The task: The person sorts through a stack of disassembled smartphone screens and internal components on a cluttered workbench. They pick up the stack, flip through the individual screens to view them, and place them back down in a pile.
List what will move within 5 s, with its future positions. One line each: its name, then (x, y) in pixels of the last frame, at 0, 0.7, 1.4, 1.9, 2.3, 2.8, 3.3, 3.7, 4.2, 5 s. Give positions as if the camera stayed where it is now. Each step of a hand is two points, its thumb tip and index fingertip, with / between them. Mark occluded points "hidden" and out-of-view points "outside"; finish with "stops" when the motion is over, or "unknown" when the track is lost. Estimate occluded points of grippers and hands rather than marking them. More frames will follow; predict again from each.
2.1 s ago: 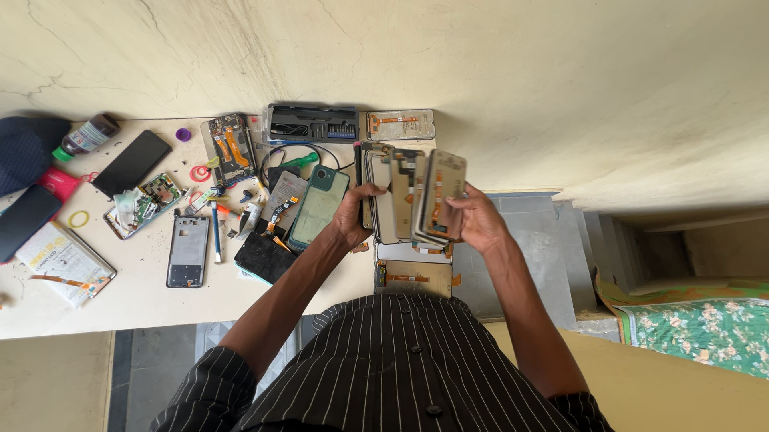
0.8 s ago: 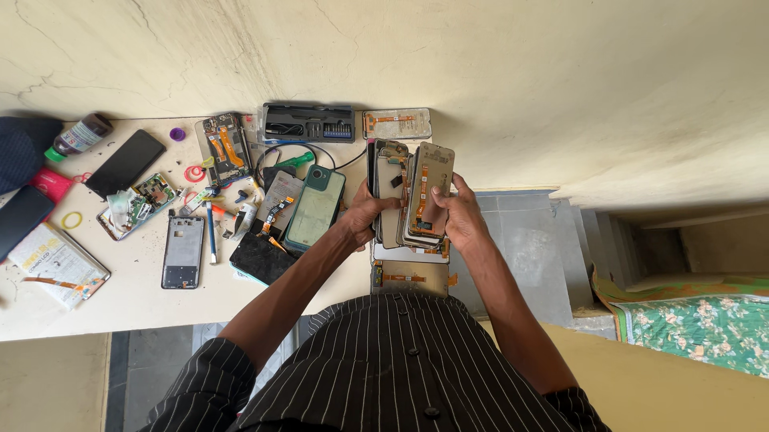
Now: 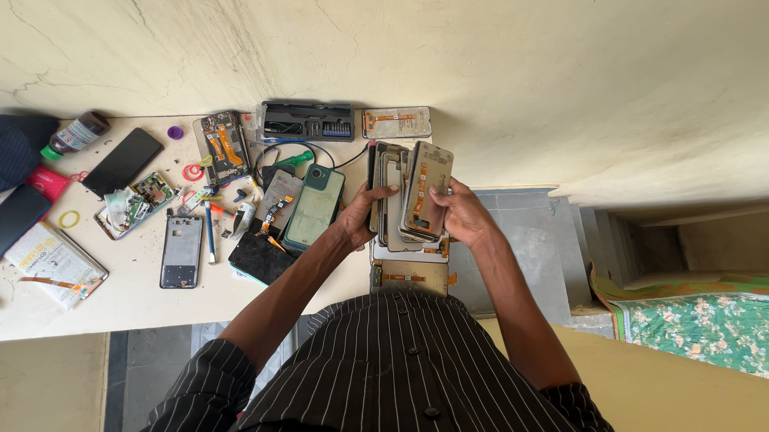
left hand: (394, 189)/(398, 180) (384, 190)/(389, 183) (380, 187)/(394, 185) (391, 194)/(382, 177) (389, 198)/(391, 180) (388, 196)/(387, 177) (384, 185)/(397, 187) (385, 188)/(390, 178) (386, 200)/(381, 181) (384, 206)/(381, 186)
right hand: (429, 192)/(427, 176) (429, 194)/(425, 188) (447, 198)/(440, 185) (442, 191)/(437, 177) (426, 195)/(419, 182) (447, 190)/(440, 184) (433, 199)/(425, 188) (449, 192)/(441, 186) (435, 183)/(428, 175) (448, 195)/(445, 188)

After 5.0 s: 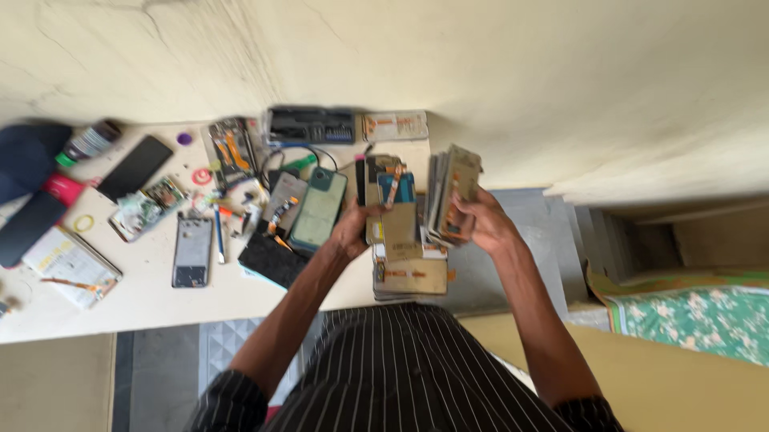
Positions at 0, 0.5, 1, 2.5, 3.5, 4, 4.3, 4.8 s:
stack of phone screens: (418, 202) (401, 212) (400, 214) (407, 214) (408, 208) stops
left hand: (388, 209)/(384, 189) (387, 225)/(386, 202) (384, 215)/(387, 191) (372, 187)/(390, 192) (396, 200)/(396, 195) (368, 177)/(403, 187) (370, 179)/(395, 190) (392, 184)/(390, 187)
right hand: (452, 199)/(449, 192) (422, 206)/(418, 200) (409, 219)/(416, 193) (431, 215)/(426, 212) (428, 210)/(422, 201) (427, 208)/(422, 200) (447, 206)/(438, 203) (442, 207)/(427, 203)

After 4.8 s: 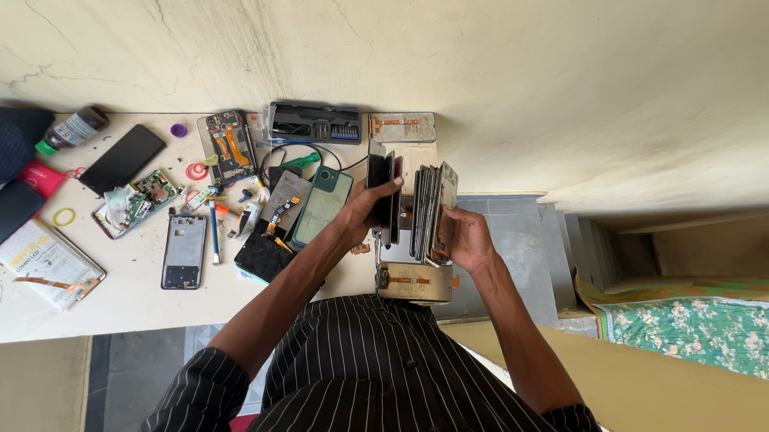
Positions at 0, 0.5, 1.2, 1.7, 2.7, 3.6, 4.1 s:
left hand: (398, 184)/(394, 188) (391, 202)/(387, 184) (392, 201)/(389, 194) (388, 196)/(373, 171) (386, 196)/(369, 171) (384, 199)/(371, 174) (379, 201)/(364, 179)
right hand: (446, 209)/(431, 205) (442, 213)/(428, 205) (427, 217)/(420, 204) (445, 216)/(436, 199) (456, 210)/(447, 195) stops

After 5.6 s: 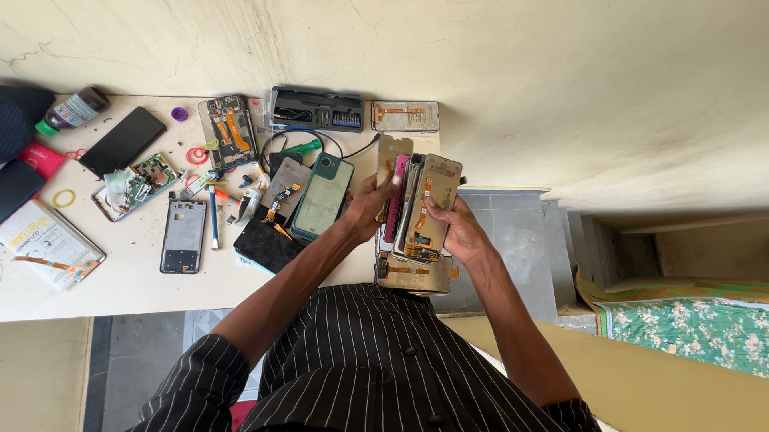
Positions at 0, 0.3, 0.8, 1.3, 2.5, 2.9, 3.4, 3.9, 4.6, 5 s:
stack of phone screens: (419, 203) (419, 200) (439, 189) (430, 158) (409, 158) (408, 160) (407, 160) (417, 144) (414, 155) (419, 151)
left hand: (396, 179)/(399, 180) (380, 170)/(394, 169) (437, 166)/(422, 179) (395, 121)/(374, 132) (402, 147)/(360, 138) (396, 161)/(369, 145) (392, 158)/(369, 141) (388, 155)/(376, 126) (395, 173)/(389, 125) (397, 178)/(400, 140)
right hand: (430, 204)/(427, 192) (440, 200)/(434, 193) (444, 173)/(435, 169) (429, 152)/(427, 137) (429, 151)/(427, 161) (423, 179)/(430, 169) (427, 177)/(444, 157) (426, 168)/(445, 136) (430, 183)/(434, 130) (428, 177)/(439, 131)

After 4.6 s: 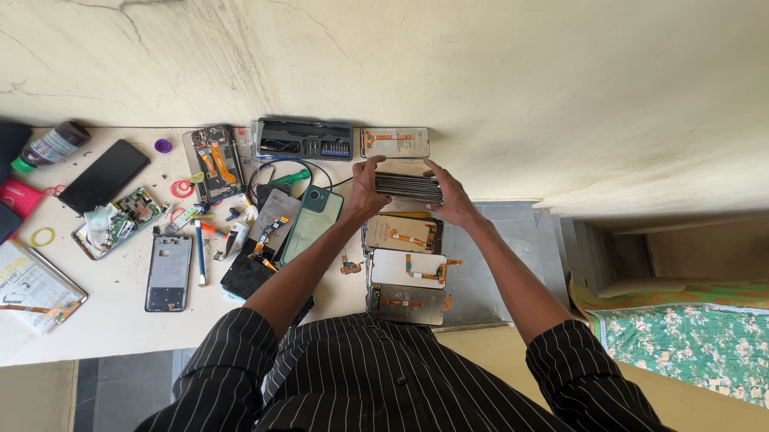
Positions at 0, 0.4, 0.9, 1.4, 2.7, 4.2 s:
silver-backed phone screen with orange cable: (395, 143) (395, 143) (395, 143) (395, 143) (402, 136) (407, 166)
left hand: (389, 202)/(382, 155) (391, 207)/(393, 170) (391, 185)/(376, 157) (392, 181)/(372, 172) (393, 173)/(375, 151) (411, 167)/(412, 147)
right hand: (424, 210)/(426, 159) (422, 205)/(431, 159) (421, 192)/(434, 160) (435, 171)/(439, 165) (429, 144)/(435, 142) (440, 130)/(439, 123)

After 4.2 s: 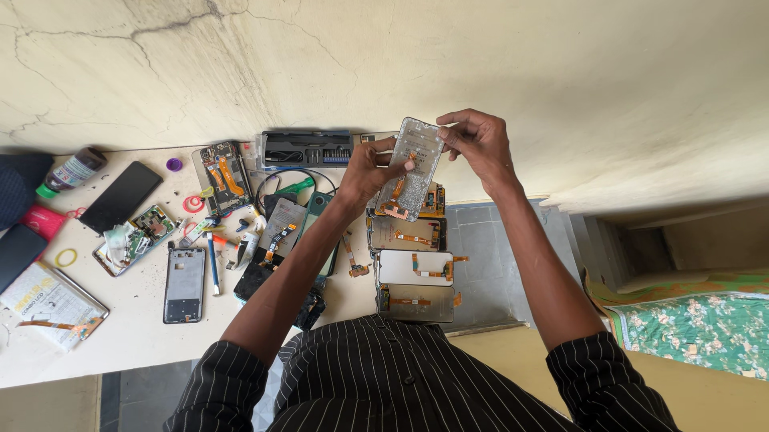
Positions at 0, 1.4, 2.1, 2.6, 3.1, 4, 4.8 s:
silver-backed phone screen with orange cable: (410, 168) (401, 218) (401, 215) (360, 250) (264, 331) stops
black phone display: (254, 283) (254, 283) (254, 283) (254, 283) (254, 283) (225, 314) (242, 284)
left hand: (414, 169)/(413, 150) (375, 179)/(367, 169) (381, 211)/(374, 176) (406, 198)/(413, 176) (345, 173)/(358, 164) (216, 302)/(212, 297) (241, 298)/(246, 298)
right hand: (439, 132)/(438, 124) (426, 178)/(421, 167) (411, 231)/(397, 178) (398, 175)/(375, 174) (359, 174)/(357, 152) (281, 291)/(274, 280) (264, 323)/(257, 273)

